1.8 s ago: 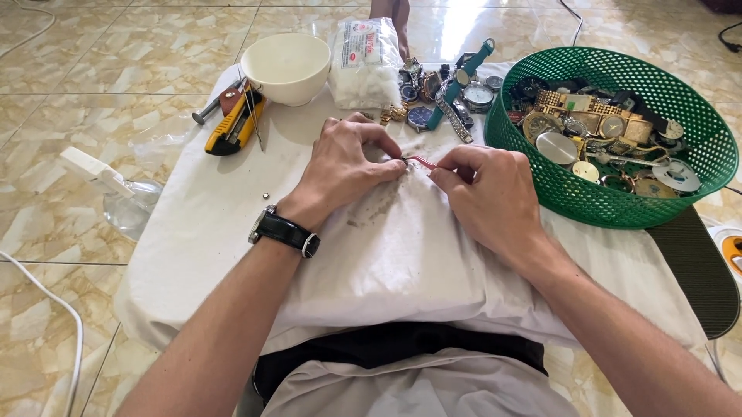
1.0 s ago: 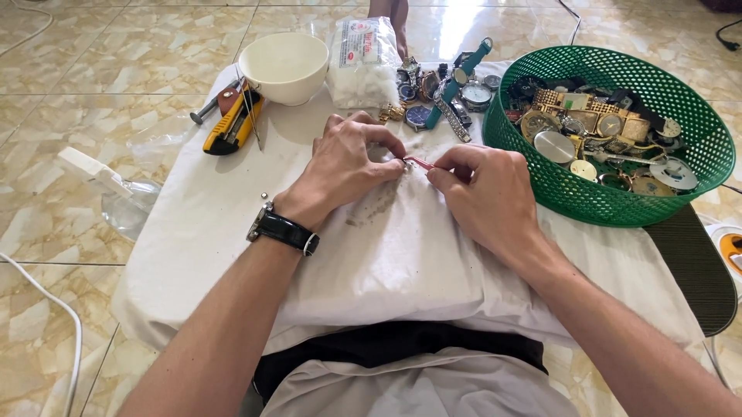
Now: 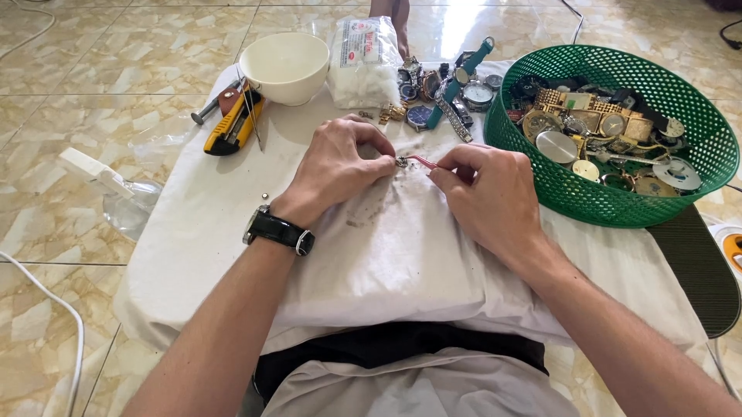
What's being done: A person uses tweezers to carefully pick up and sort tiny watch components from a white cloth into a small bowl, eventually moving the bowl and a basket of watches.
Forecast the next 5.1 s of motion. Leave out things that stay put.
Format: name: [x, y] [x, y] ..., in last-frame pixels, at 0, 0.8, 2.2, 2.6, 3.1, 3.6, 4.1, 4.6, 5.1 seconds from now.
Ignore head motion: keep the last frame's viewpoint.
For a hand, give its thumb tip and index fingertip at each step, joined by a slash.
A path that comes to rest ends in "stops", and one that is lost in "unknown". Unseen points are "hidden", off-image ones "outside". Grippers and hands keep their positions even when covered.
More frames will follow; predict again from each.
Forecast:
red curved tweezers: [429, 164] [427, 162] [442, 168] [436, 163] [445, 156] [434, 165] [436, 168] [445, 160] [450, 157]
right hand: [439, 173]/[433, 174] [437, 171]/[432, 167] [457, 177]/[449, 175] [443, 171]/[439, 170] [452, 168]/[451, 165] [441, 174]/[437, 172] [447, 177]/[442, 175] [454, 172]/[450, 169] [459, 169]/[458, 166]

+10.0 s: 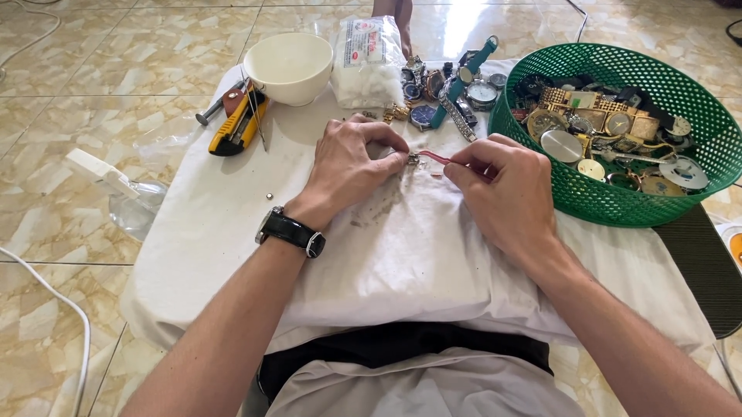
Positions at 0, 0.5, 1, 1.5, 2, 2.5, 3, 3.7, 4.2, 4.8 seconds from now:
left hand: [405, 159]/[406, 150] [407, 163]/[408, 150] [407, 164]/[409, 151] [406, 168]/[410, 153] [408, 161]/[413, 148] [407, 160]/[407, 152] [410, 162]/[406, 153] [410, 149]/[400, 136] [279, 77]/[312, 98] [293, 93]/[274, 99]

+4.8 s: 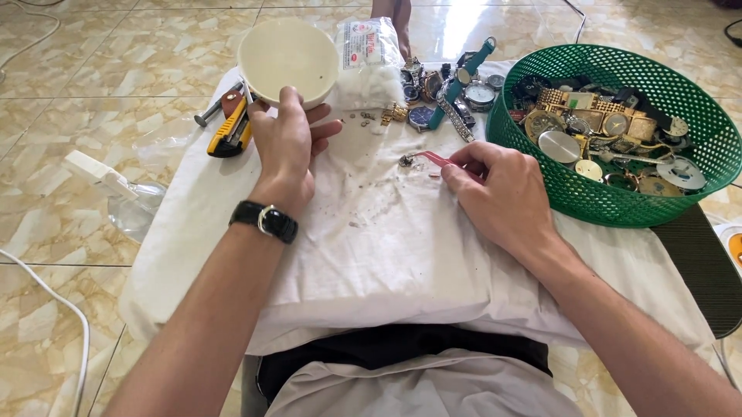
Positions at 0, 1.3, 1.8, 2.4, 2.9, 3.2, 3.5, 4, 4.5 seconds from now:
red curved tweezers: [441, 161] [442, 136] [452, 136] [449, 170] [448, 173] [453, 137] [442, 131] [447, 126] [453, 156]
small white bowl: [289, 64] [409, 96] [388, 81] [376, 77] [377, 80] [386, 83] [391, 86] [389, 85] [378, 83]
small metal watch movement: [407, 161] [414, 129] [396, 119] [380, 116] [381, 119] [386, 122] [390, 125] [390, 126] [383, 122]
left hand: [292, 94]/[273, 100] [378, 129]/[368, 98] [363, 114]/[350, 89] [355, 112]/[337, 84] [360, 114]/[338, 87] [365, 116]/[346, 85] [369, 119]/[350, 90] [367, 118]/[350, 89] [360, 117]/[338, 88]
right hand: [452, 172]/[449, 168] [448, 150]/[449, 140] [456, 153]/[461, 144] [462, 178]/[463, 176] [462, 183]/[462, 182] [470, 149]/[464, 149] [453, 147]/[456, 140] [456, 144]/[460, 135] [464, 166]/[458, 159]

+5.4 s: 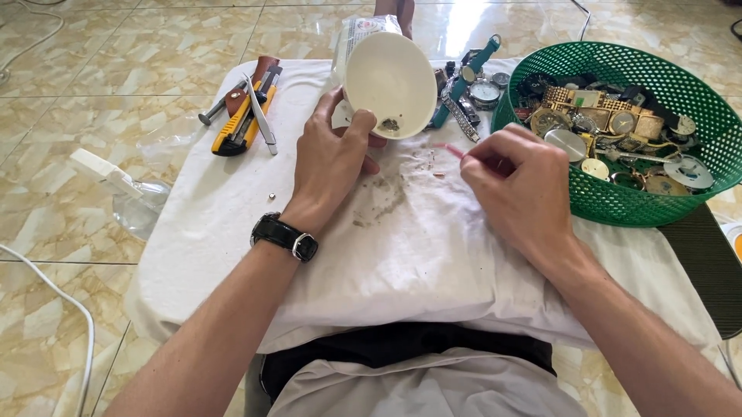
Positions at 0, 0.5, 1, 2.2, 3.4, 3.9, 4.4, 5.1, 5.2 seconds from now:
red curved tweezers: [458, 153] [441, 144] [449, 171] [450, 173] [463, 181] [460, 180] [465, 174] [458, 179] [458, 179]
right hand: [467, 163]/[467, 162] [449, 156]/[451, 151] [460, 175]/[459, 175] [464, 181]/[459, 179] [476, 191]/[476, 187] [469, 186]/[469, 185] [475, 184]/[478, 182] [470, 187]/[474, 188] [468, 187]/[472, 188]

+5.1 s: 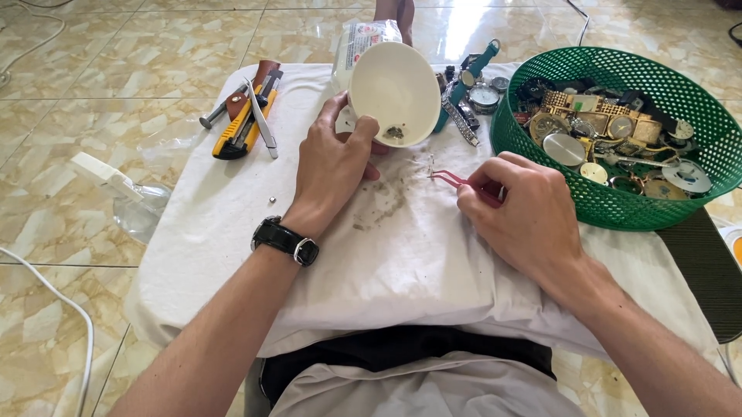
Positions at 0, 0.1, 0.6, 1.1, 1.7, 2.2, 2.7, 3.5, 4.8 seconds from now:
red curved tweezers: [457, 182] [457, 181] [439, 136] [453, 152] [456, 175] [458, 137] [456, 138] [457, 164] [441, 143]
small metal watch movement: [395, 132] [395, 132] [397, 130] [395, 127] [386, 122] [391, 126] [389, 127] [382, 122] [394, 129]
left hand: [373, 132]/[350, 98] [372, 131]/[351, 98] [374, 128]/[352, 96] [365, 123]/[351, 103] [358, 119]/[344, 103] [367, 122]/[353, 103] [368, 123]/[355, 101] [366, 124]/[344, 101] [374, 130]/[358, 102]
right hand: [469, 189]/[472, 190] [467, 189]/[470, 191] [447, 147]/[449, 145] [460, 163]/[464, 160] [469, 182]/[469, 184] [470, 148]/[468, 148] [466, 151]/[471, 145] [464, 172]/[470, 174] [450, 156]/[453, 155]

